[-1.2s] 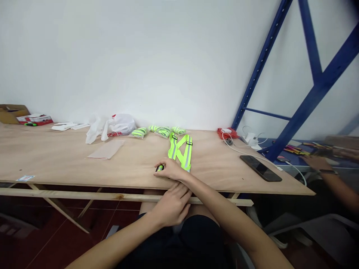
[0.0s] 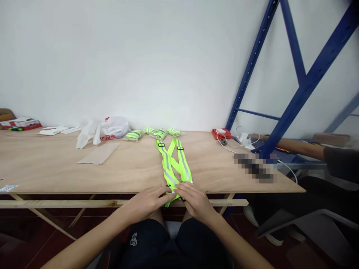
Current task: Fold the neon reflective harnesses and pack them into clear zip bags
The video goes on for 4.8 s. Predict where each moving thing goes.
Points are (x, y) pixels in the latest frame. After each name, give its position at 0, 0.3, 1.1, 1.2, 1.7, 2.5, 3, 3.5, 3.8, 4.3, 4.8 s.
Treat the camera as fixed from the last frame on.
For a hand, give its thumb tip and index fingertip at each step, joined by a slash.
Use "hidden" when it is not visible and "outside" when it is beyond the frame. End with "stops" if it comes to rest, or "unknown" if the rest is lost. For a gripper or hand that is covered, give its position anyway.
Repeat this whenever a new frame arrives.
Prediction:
left hand: (162, 199)/(178, 198) (167, 197)/(177, 195) (176, 182)/(180, 175) (175, 181)/(180, 174) (172, 203)/(180, 177) (170, 191)/(178, 180) (175, 184)/(178, 179) (174, 183)/(179, 180) (170, 185)/(175, 181) (164, 198)/(175, 188) (164, 195)/(174, 188)
right hand: (185, 196)/(171, 191) (185, 195)/(171, 188) (181, 182)/(177, 173) (179, 184)/(176, 173) (179, 184)/(174, 177) (180, 184)/(175, 177) (182, 181)/(173, 173) (177, 181)/(173, 173) (176, 188)/(174, 173) (183, 196)/(174, 184) (187, 192)/(178, 184)

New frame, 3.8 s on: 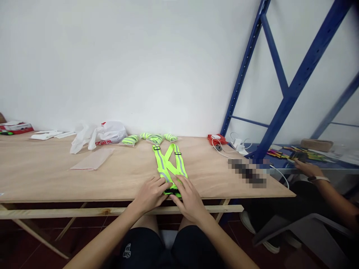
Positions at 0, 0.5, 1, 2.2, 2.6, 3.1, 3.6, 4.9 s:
neon reflective harness: (171, 170) (170, 176) (171, 175) (169, 168) (169, 166) (169, 178) (168, 170) (171, 176)
left hand: (166, 190)/(171, 186) (160, 204)/(171, 194) (160, 201)/(170, 193) (168, 175)/(165, 176) (166, 177)/(167, 173) (164, 198)/(166, 183) (166, 179)/(162, 181) (163, 193)/(165, 186)
right hand: (172, 193)/(170, 178) (179, 201)/(170, 189) (183, 198)/(174, 190) (177, 179)/(175, 176) (176, 184)/(174, 176) (179, 198)/(174, 187) (176, 179)/(177, 184) (178, 195)/(175, 185)

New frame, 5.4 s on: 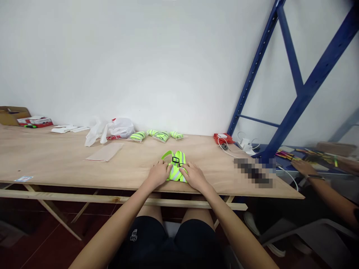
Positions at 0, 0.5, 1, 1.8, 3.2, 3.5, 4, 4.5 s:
left hand: (171, 165)/(168, 169) (178, 161)/(175, 154) (173, 160)/(170, 156) (171, 156)/(171, 161) (172, 170)/(167, 177) (172, 162)/(165, 164) (174, 161)/(172, 166) (175, 161)/(176, 163)
right hand: (180, 168)/(181, 168) (181, 168)/(181, 168) (181, 168)/(182, 169) (181, 168)/(178, 169) (181, 178)/(179, 178) (179, 169)/(181, 170) (177, 168)/(180, 165) (175, 171)/(175, 163)

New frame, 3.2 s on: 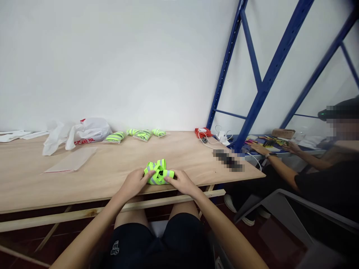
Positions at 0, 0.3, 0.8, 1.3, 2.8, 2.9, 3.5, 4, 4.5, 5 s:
neon reflective harness: (159, 173) (158, 171) (161, 170) (159, 173) (152, 174) (153, 174) (154, 173) (168, 169) stops
clear zip bag: (72, 159) (72, 159) (72, 159) (72, 159) (72, 159) (72, 159) (76, 159) (77, 181) (79, 174) (93, 178)
left hand: (153, 171)/(149, 179) (154, 163)/(148, 165) (155, 161)/(154, 166) (156, 161)/(158, 162) (143, 165)/(139, 163) (137, 163)/(133, 162) (61, 174)/(65, 166) (97, 170)/(98, 161) (106, 174)/(101, 153) (109, 182)/(114, 159)
right hand: (164, 177)/(162, 177) (162, 168)/(164, 169) (159, 168)/(163, 163) (157, 172)/(157, 163) (153, 181)/(153, 169) (153, 180)/(153, 168) (153, 180)/(155, 167) (164, 175)/(170, 165) stops

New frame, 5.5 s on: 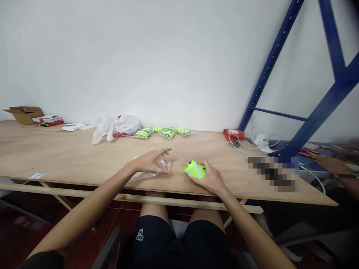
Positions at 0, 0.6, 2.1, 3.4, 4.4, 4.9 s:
neon reflective harness: (195, 170) (196, 172) (198, 174) (194, 162) (181, 173) (176, 173)
clear zip bag: (151, 168) (172, 170) (175, 172) (188, 163) (181, 168) (172, 170)
left hand: (168, 173)/(171, 150) (192, 185)/(196, 156) (195, 191)/(199, 165) (196, 173)/(194, 156) (182, 151)/(182, 153) (165, 154)/(169, 155)
right hand: (191, 176)/(198, 166) (193, 180)/(195, 166) (195, 172)/(197, 165) (205, 165)/(207, 156) unknown

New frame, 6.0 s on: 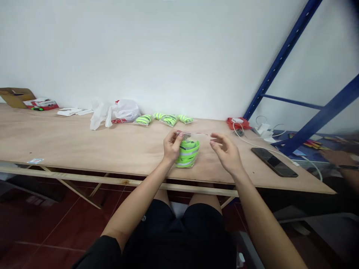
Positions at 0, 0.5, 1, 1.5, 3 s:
neon reflective harness: (187, 153) (189, 155) (193, 156) (194, 163) (194, 170)
clear zip bag: (189, 149) (190, 152) (193, 153) (194, 162) (194, 170)
left hand: (185, 132)/(184, 136) (182, 135)/(181, 135) (184, 140)/(183, 140) (185, 155)/(186, 157) (193, 170)/(195, 174)
right hand: (212, 141)/(212, 134) (212, 138)/(212, 140) (213, 142)/(212, 142) (216, 158)/(213, 157) (206, 170)/(200, 172)

